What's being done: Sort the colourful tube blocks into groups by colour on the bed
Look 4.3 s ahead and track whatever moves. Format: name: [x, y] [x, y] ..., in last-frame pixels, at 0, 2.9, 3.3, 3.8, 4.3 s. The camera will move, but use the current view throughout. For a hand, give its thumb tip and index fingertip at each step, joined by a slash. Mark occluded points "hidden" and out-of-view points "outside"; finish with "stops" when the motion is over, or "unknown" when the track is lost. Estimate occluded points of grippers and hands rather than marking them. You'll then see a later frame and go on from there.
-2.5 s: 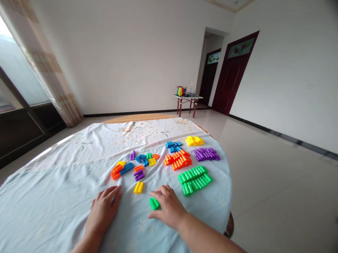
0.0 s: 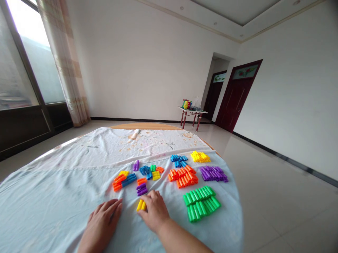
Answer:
yellow three-tube block: [156, 176] [156, 176] [156, 176] [155, 178] [157, 190]
right hand: [138, 214]/[139, 200] [173, 159]/[166, 156] [154, 181]/[149, 172] [154, 181]/[151, 174] [160, 195]/[152, 183]

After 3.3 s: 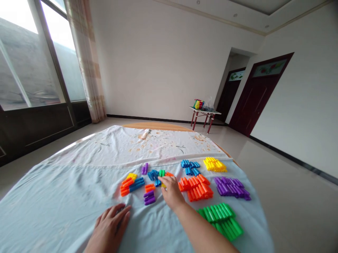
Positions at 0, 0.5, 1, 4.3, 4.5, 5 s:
yellow three-tube block: [163, 186] [164, 184] [166, 200] hidden hidden hidden
right hand: [164, 188]/[158, 178] [163, 188]/[160, 180] [169, 207]/[161, 191] [201, 163]/[196, 159] [176, 191]/[170, 185] [147, 203]/[154, 186]

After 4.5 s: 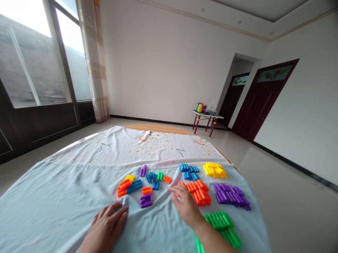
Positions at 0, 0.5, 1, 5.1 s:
purple tube block: [146, 201] [147, 200] [152, 215] [224, 190]
right hand: [173, 195]/[167, 189] [143, 206]/[151, 189] [143, 222]/[152, 208] [230, 190]/[226, 187]

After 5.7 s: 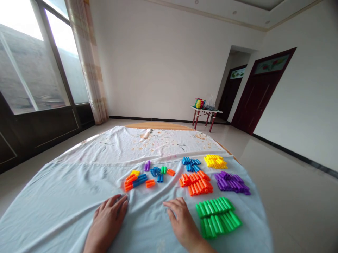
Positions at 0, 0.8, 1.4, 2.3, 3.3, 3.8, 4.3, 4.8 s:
orange three-tube block: [128, 186] [128, 187] [138, 202] [143, 219] [149, 220] [153, 246] [152, 245] [164, 237]
orange three-tube block: [131, 180] [132, 179] [142, 196] [149, 213] [152, 226] [153, 234] [145, 230] [145, 230]
orange two-tube block: [150, 183] [150, 183] [161, 189] [166, 187] stops
blue tube block: [136, 183] [136, 183] [151, 195] [157, 205] [156, 209] [161, 215] stops
blue tube block: [143, 179] [143, 179] [153, 189] [161, 197] [162, 200] stops
left hand: [125, 204]/[128, 198] [132, 187]/[131, 176] [141, 202]/[143, 193] [145, 223]/[147, 202] [155, 217]/[156, 200] [153, 209]/[153, 197] [132, 205]/[134, 197] [135, 207]/[136, 198]
right hand: [170, 211]/[163, 203] [171, 218]/[158, 212] [172, 217]/[158, 210] [165, 217]/[159, 202] [169, 216]/[161, 199] [173, 216]/[164, 197] outside/[149, 234] [171, 235]/[160, 220]

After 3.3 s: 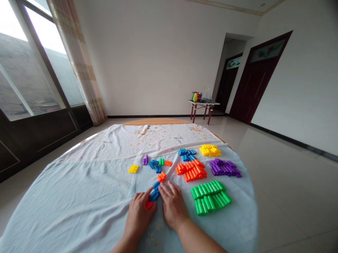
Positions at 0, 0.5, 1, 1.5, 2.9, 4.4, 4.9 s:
orange three-tube block: [149, 205] [152, 225] [151, 225] [162, 218] [167, 205] [182, 178] hidden
orange three-tube block: [150, 209] [151, 215] [144, 212] stops
blue tube block: [154, 195] [158, 201] stops
left hand: [153, 202]/[154, 188] [150, 195]/[150, 185] [132, 193]/[134, 187] [134, 195]/[136, 188] stops
right hand: [166, 201]/[158, 187] [170, 200]/[161, 185] [151, 237]/[147, 215] [168, 215]/[157, 203] [170, 209]/[166, 200] [180, 183]/[175, 179] [168, 199]/[159, 194]

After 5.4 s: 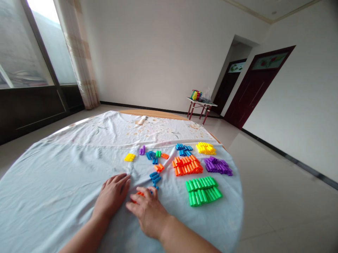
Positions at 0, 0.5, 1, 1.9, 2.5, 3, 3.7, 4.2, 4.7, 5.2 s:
orange three-tube block: [140, 194] [159, 194] [165, 195] [163, 199] stops
orange two-tube block: [159, 167] [159, 167] [159, 167] [159, 167] [159, 167] [162, 177] [173, 171] [177, 170] stops
right hand: [135, 216]/[124, 208] [161, 191]/[157, 181] [168, 198]/[160, 185] [162, 193]/[158, 183] [162, 166]/[159, 163] [165, 177]/[163, 170] [173, 173]/[171, 165] [181, 170]/[179, 164] [180, 170]/[177, 163] [162, 211]/[160, 188]

